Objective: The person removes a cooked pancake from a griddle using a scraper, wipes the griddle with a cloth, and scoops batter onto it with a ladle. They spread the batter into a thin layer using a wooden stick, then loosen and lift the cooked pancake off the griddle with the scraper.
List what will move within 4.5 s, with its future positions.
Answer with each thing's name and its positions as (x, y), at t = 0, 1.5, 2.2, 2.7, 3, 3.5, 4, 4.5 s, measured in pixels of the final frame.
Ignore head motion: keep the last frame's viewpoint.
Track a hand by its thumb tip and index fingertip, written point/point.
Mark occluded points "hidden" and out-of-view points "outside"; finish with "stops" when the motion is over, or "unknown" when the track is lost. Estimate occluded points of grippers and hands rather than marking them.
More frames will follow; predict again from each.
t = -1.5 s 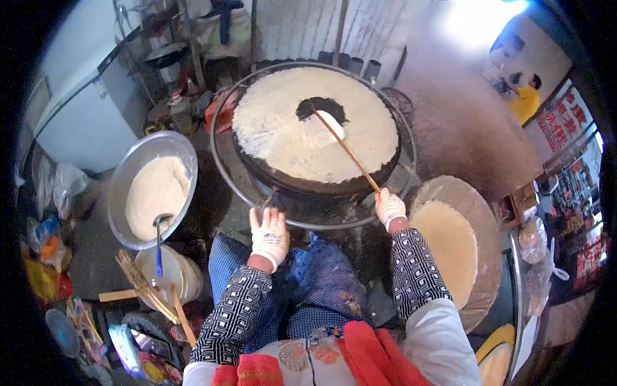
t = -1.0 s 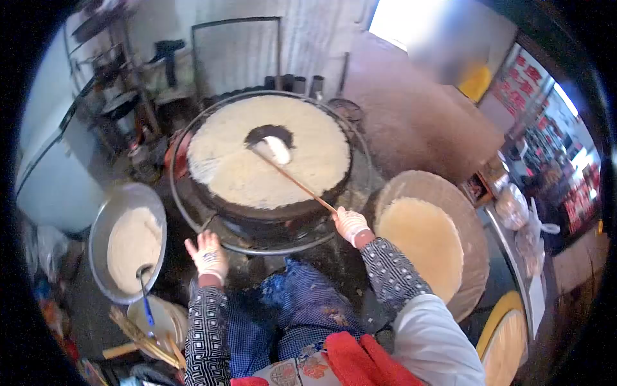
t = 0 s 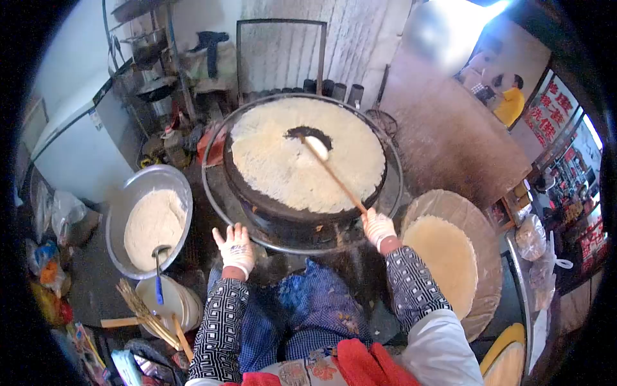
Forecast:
thin wooden spreading stick: (335, 176) (331, 180) (346, 177) (350, 183) (345, 178) (340, 179) (305, 163) (333, 183)
round rotating griddle with ring rail: (305, 167) (310, 166) (311, 169) (309, 173) (312, 170) (306, 167) (286, 163) (301, 170)
white lump of dough: (316, 148) (334, 148) (335, 148) (337, 154) (338, 152) (333, 150) (300, 141) (320, 148)
left hand: (247, 243)/(243, 228) (243, 244)/(236, 225) (281, 260)/(274, 241) (243, 239)/(240, 223) (268, 246)/(266, 229) (250, 251)/(248, 230) (265, 244)/(262, 229) (232, 227)/(233, 228)
right hand: (366, 215)/(372, 216) (365, 216)/(370, 217) (370, 212)/(375, 214) (372, 217)/(376, 219) (365, 213)/(368, 213) (359, 208)/(362, 209) (342, 201)/(347, 204) (371, 219)/(378, 219)

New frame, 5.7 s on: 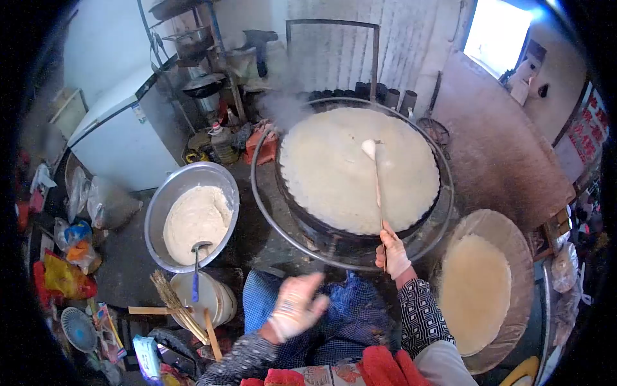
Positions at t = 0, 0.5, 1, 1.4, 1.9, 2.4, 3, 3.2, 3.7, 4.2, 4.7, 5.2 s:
thin wooden spreading stick: (378, 187) (370, 199) (348, 190) (372, 218) (348, 222) (364, 198) (394, 194) (388, 197) (431, 198) (374, 210) (322, 221) (358, 192)
metal ladle with blue handle: (197, 267) (196, 262) (178, 243) (310, 170) (334, 203) (215, 232) (198, 244) (197, 249) stops
white lump of dough: (369, 148) (356, 150) (341, 150) (359, 163) (342, 168) (221, 209) hidden hidden hidden hidden hidden hidden
left hand: (323, 301)/(318, 278) (198, 289)/(190, 280) (201, 283)/(187, 271) (317, 222)/(300, 198) (359, 231)/(347, 223) (215, 266)/(217, 266) (210, 257)/(200, 240) (242, 238)/(243, 214) (331, 268)/(330, 256) (314, 307)/(314, 293) (290, 239)/(286, 222) (365, 278)/(358, 266)
right hand: (384, 232)/(383, 224) (361, 241)/(363, 233) (350, 234)/(350, 225) (369, 265)/(366, 254) (356, 278)/(350, 267) (382, 250)/(379, 240) (411, 243)/(410, 230) (390, 252)/(390, 239) (409, 253)/(410, 240) (382, 271)/(381, 259) (348, 274)/(342, 262) (372, 240)/(376, 222)

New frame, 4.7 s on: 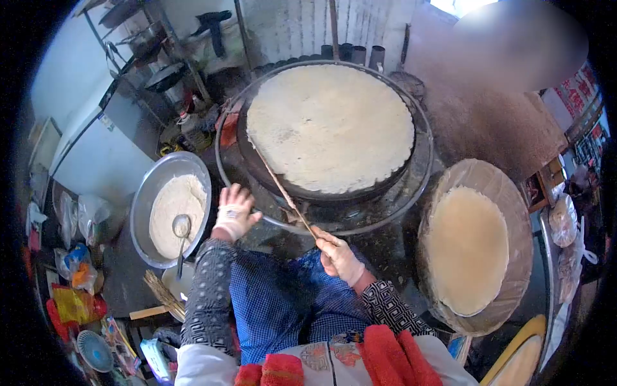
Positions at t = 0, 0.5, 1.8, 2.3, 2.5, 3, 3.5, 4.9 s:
thin wooden spreading stick: (283, 190) (318, 155) (326, 174) (382, 130) (395, 112) (411, 137) (366, 198) hidden
long flat wooden scraper: (200, 338) (200, 338) (200, 338) (200, 338) (200, 338) (200, 338) (200, 338) (207, 325)
left hand: (259, 214)/(253, 197) (343, 244)/(334, 233) (339, 240)/(337, 231) (256, 215)/(255, 212) (235, 189)/(238, 181) (230, 194)/(230, 191) (314, 320)/(310, 301) (276, 315)/(270, 302)
right hand: (319, 243)/(312, 231) (345, 203)/(346, 183) (370, 218)/(364, 195) (408, 176)/(405, 159) (412, 152)/(414, 140) (410, 186)/(410, 176) (381, 238)/(387, 220) (314, 376)/(310, 371)

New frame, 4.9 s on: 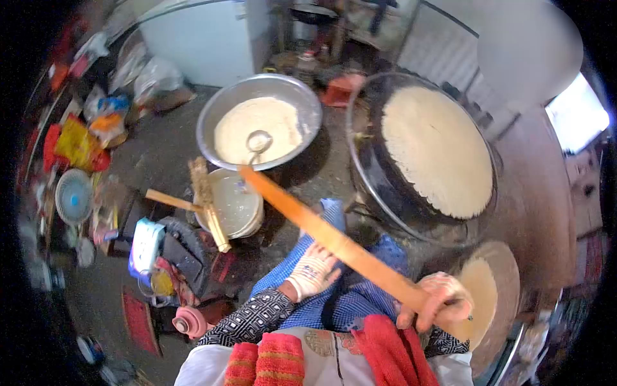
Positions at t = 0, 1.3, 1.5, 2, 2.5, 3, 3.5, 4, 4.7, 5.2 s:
long flat wooden scraper: (342, 246) (452, 221) (465, 213) (480, 242) (433, 234) (455, 219) (379, 170) (458, 246) (413, 190) (431, 205)
left hand: (337, 272)/(340, 257) (339, 211)/(326, 211) (262, 221)/(250, 216) (363, 247)/(362, 221) (426, 261)/(444, 228) (449, 219)/(460, 195) (360, 166)/(369, 136) (450, 245)/(469, 223) (362, 162)/(372, 142) (388, 214)/(385, 217)
right hand: (439, 320)/(422, 321) (414, 312)/(413, 310) (418, 309)/(420, 300) (425, 312)/(428, 312) (400, 322)/(418, 305) (445, 273)/(442, 264) (386, 230)/(392, 212) (428, 301)/(434, 294) (399, 255)/(411, 235) (410, 264)/(419, 249)

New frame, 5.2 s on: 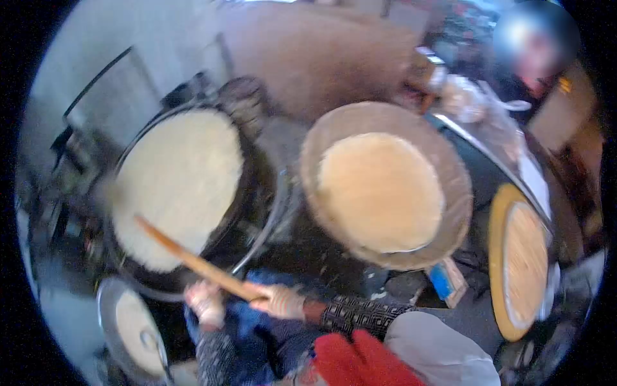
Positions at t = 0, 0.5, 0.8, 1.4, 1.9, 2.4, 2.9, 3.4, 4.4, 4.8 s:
long flat wooden scraper: (196, 262) (258, 230) (248, 210) (186, 299) (231, 220) (170, 275) (161, 252) (201, 268) (175, 274) (271, 223)
left hand: (210, 287)/(213, 290) (263, 243)/(239, 206) (241, 205)/(227, 175) (182, 302)/(151, 280) (225, 212)/(211, 185) (164, 275)/(139, 258) (206, 293)/(194, 290) (213, 284)/(187, 259) (171, 273)/(147, 255) (270, 224)/(255, 188)
right hand: (253, 306)/(244, 283) (334, 313)/(333, 288) (298, 270)/(295, 258) (254, 326)/(244, 308) (277, 283)/(276, 270) (236, 305)/(230, 290) (222, 294)/(216, 275) (296, 310)/(288, 290) (236, 306)/(230, 288) (316, 300)/(318, 281)

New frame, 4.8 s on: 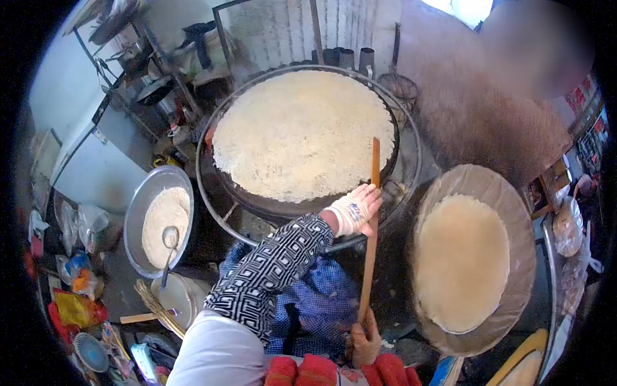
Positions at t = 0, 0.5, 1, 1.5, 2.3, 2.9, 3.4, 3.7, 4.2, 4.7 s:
long flat wooden scraper: (372, 236) (283, 205) (261, 210) (292, 220) (315, 191) (296, 241) (301, 198) (249, 230) (350, 263) (282, 237)
left hand: (371, 237)/(378, 196) (282, 203)/(276, 168) (234, 234)/(226, 216) (289, 253)/(287, 247) (312, 179)/(305, 152) (289, 243)/(276, 203) (298, 184)/(294, 159) (238, 215)/(225, 188) (346, 265)/(343, 224) (268, 251)/(259, 241)
right hand: (357, 325)/(369, 310) (314, 283)/(312, 266) (316, 282)/(319, 257) (334, 299)/(340, 281) (335, 266)/(339, 254) (346, 334)/(356, 316) (316, 278)/(319, 264) (295, 297)/(298, 276) (375, 352)/(378, 338) (335, 319)/(338, 299)

